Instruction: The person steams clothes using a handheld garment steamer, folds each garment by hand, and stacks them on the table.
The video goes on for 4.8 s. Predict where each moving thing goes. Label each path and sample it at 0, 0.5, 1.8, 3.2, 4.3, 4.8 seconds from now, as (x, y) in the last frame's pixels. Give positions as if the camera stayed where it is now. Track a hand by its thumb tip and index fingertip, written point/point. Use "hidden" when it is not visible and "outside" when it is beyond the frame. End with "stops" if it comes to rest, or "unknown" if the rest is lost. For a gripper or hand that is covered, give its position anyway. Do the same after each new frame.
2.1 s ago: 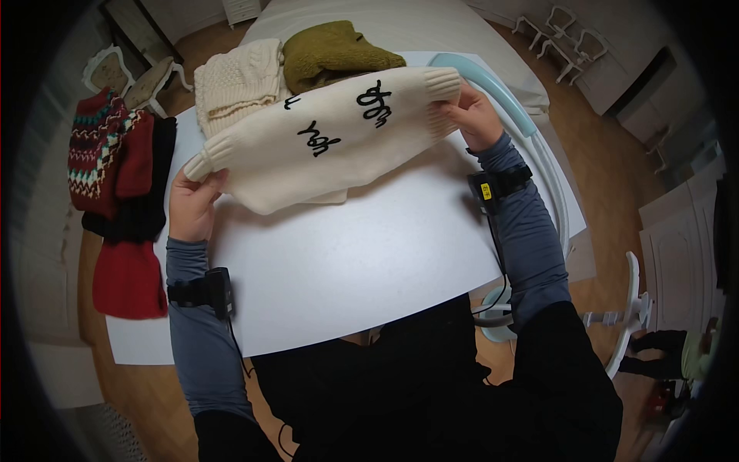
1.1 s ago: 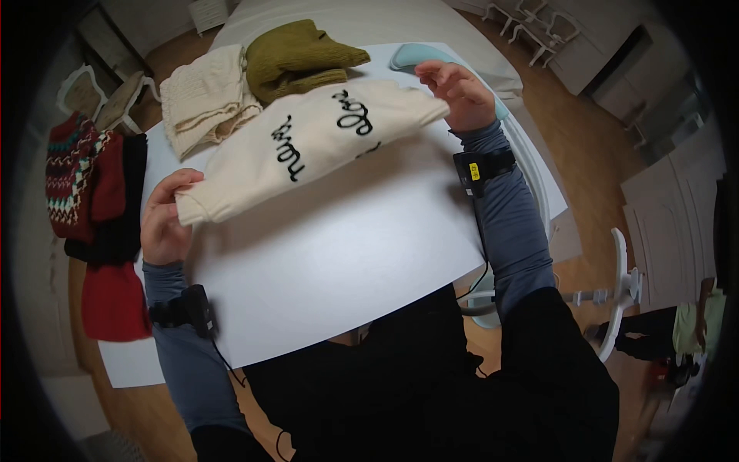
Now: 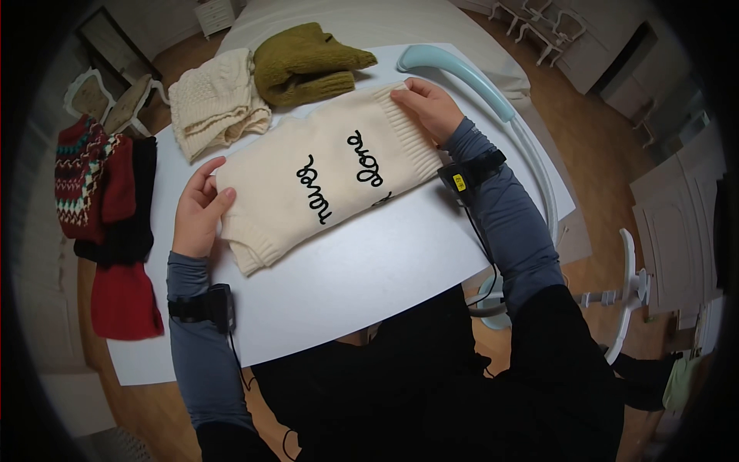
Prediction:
cream sweater with black lettering: (326, 176) (329, 184) (329, 183) (329, 199) (313, 190) (316, 190)
light blue handheld garment steamer: (460, 67) (460, 67) (447, 59) (327, 141) (473, 83) (434, 50)
left hand: (230, 191)/(225, 160) (238, 196)/(236, 188) (231, 195)/(233, 212) (237, 210)/(239, 201) (221, 207)/(225, 200) (221, 204)/(224, 197)
right hand: (393, 92)/(392, 97) (411, 117)/(419, 117) (477, 93)/(486, 79) (409, 144)/(392, 115) (490, 126)/(497, 106) (454, 88)/(464, 67)

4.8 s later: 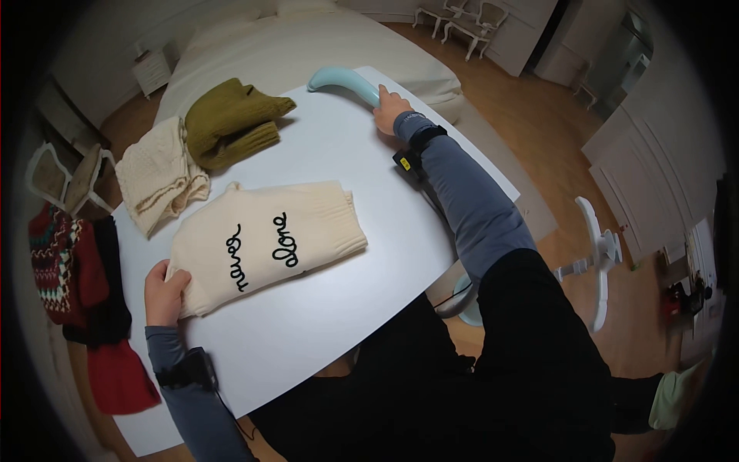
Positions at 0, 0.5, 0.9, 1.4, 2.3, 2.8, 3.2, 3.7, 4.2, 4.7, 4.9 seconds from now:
cream sweater with black lettering: (263, 243) (264, 239) (260, 235) (251, 241) (253, 284) (255, 288) (254, 287) (250, 286) stops
light blue handheld garment steamer: (349, 80) (335, 72) (330, 74) (343, 78) stops
left hand: (182, 274)/(184, 267) (182, 267)/(180, 261) (178, 259)/(174, 256) (171, 257)/(166, 253) (167, 260)/(153, 261) (170, 275)/(169, 251) (180, 274)/(175, 248) (184, 263)/(184, 271) (172, 256)/(177, 269) (195, 270)/(183, 282) (206, 285)/(197, 270)
right hand: (375, 111)/(382, 87) (360, 102)/(363, 79) (354, 102)/(358, 78) (277, 201)/(284, 183) (279, 249)/(238, 221) (288, 271)/(242, 251) (285, 263)/(246, 249) (286, 267)/(246, 247) (286, 262)/(247, 247) stops

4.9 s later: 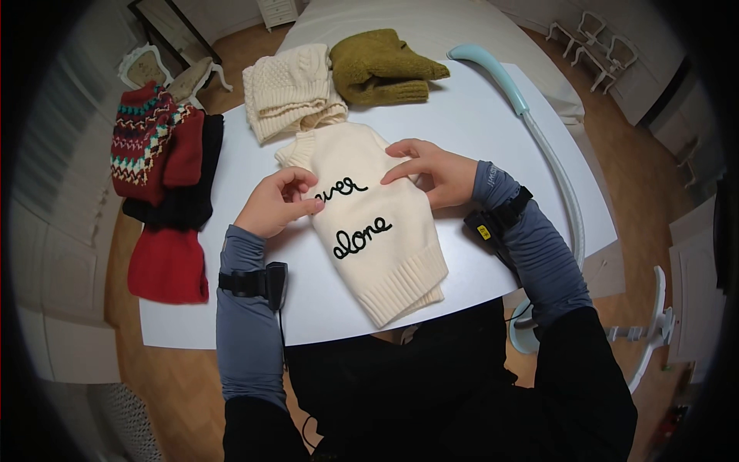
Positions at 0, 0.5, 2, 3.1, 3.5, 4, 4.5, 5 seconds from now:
cream sweater with black lettering: (365, 219) (367, 219) (347, 195) (379, 213) (358, 169) (361, 182) (375, 156) (371, 12)
left hand: (319, 205)/(313, 188) (324, 262)/(350, 213) (306, 192)/(307, 191) (348, 196)/(327, 166) (334, 176)/(344, 157) (364, 191)/(351, 162) (304, 150)/(317, 150) (315, 166)/(320, 167)
right hand: (410, 212)/(385, 184) (416, 204)/(391, 181) (391, 199)/(393, 188) (398, 181)/(374, 167) (404, 159)/(378, 135) (396, 170)/(374, 141) (401, 155)/(389, 131) (393, 9)/(388, 4)

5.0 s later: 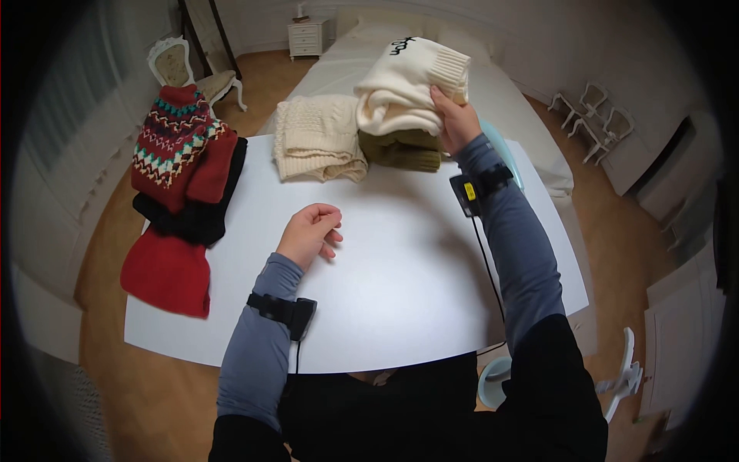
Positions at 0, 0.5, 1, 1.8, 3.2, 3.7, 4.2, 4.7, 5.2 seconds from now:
cream sweater with black lettering: (410, 84) (387, 107) stops
plain red sweater: (167, 273) (167, 273) (167, 273) (177, 285) (380, 265) (416, 243) (405, 247) (402, 257) (378, 266)
left hand: (337, 216)/(339, 216) (338, 216)/(340, 218) (337, 216)/(339, 215) (221, 301)/(183, 264) (326, 228)/(331, 224) (347, 270)/(358, 221) (327, 223)/(330, 217) (342, 270)/(337, 245) (306, 218)/(289, 202)
right hand: (433, 89)/(428, 81) (403, 103)/(411, 112) (425, 180)/(430, 192) (426, 214)/(430, 220) (430, 223)/(425, 214) (463, 185)/(453, 189) (456, 201)/(454, 200) (452, 218)/(445, 203) (436, 230)/(433, 197)

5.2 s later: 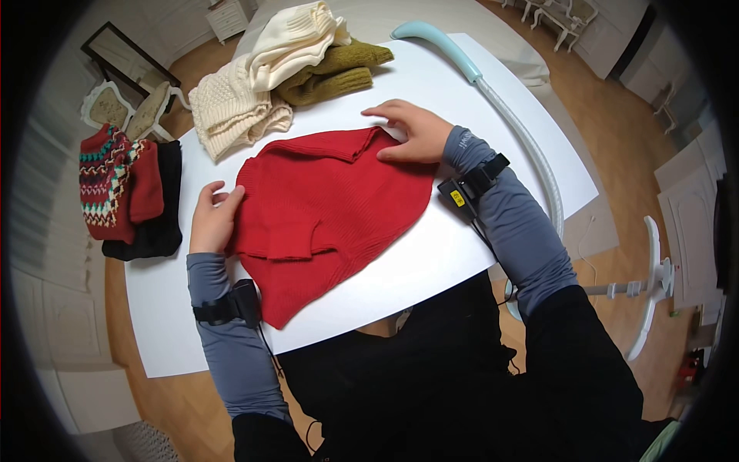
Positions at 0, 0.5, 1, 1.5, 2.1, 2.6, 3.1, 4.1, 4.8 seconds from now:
light blue handheld garment steamer: (445, 42) (445, 42) (445, 42) (445, 42) (445, 42) (445, 42) (445, 42) (439, 1) (328, 136)
plain red sweater: (329, 211) (340, 211) (345, 211) (345, 210) (354, 210) (350, 207) (349, 207) (339, 209) (343, 220)
left hand: (239, 190)/(223, 181) (256, 201)/(242, 182) (263, 215)/(260, 195) (264, 190)/(259, 159) (259, 182)/(250, 150) (251, 182)/(245, 170) (258, 190)/(251, 180) (259, 190)/(259, 181) (252, 185)/(259, 178)
right hand: (380, 149)/(364, 114) (388, 133)/(402, 138) (390, 133)/(396, 128) (396, 127)/(408, 132) (389, 121)/(398, 124) (399, 110)/(407, 117) (417, 99)/(417, 98) (468, 54)/(486, 53) (399, 128)/(396, 99)

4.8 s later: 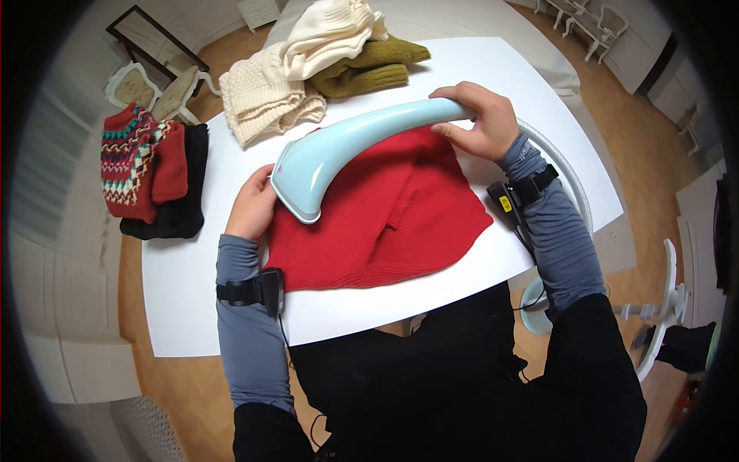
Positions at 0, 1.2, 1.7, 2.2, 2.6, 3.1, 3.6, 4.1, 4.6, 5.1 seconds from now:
light blue handheld garment steamer: (364, 131) (385, 150) (453, 122) (492, 63) (510, 54) (475, 40) stops
plain red sweater: (372, 216) (334, 189) (338, 192) (344, 193) (345, 189) (368, 201) (375, 201) (372, 201) (367, 186) (359, 172)
left hand: (282, 173)/(289, 167) (259, 180)/(262, 182) (255, 184)/(260, 183) (256, 189)/(263, 181) (262, 188)/(269, 179) (285, 186)/(290, 174) (291, 185)/(297, 174) (289, 188)/(294, 173) (281, 184)/(281, 164) (269, 174)/(265, 154)
right hand: (437, 128)/(436, 99) (451, 137)/(452, 107) (510, 80)/(517, 97) (559, 86)/(559, 94) (541, 90)/(551, 87) (506, 79)/(507, 65) (493, 66)/(499, 54) (412, 133)/(416, 119) (420, 107)/(416, 100) (429, 92)/(418, 78)

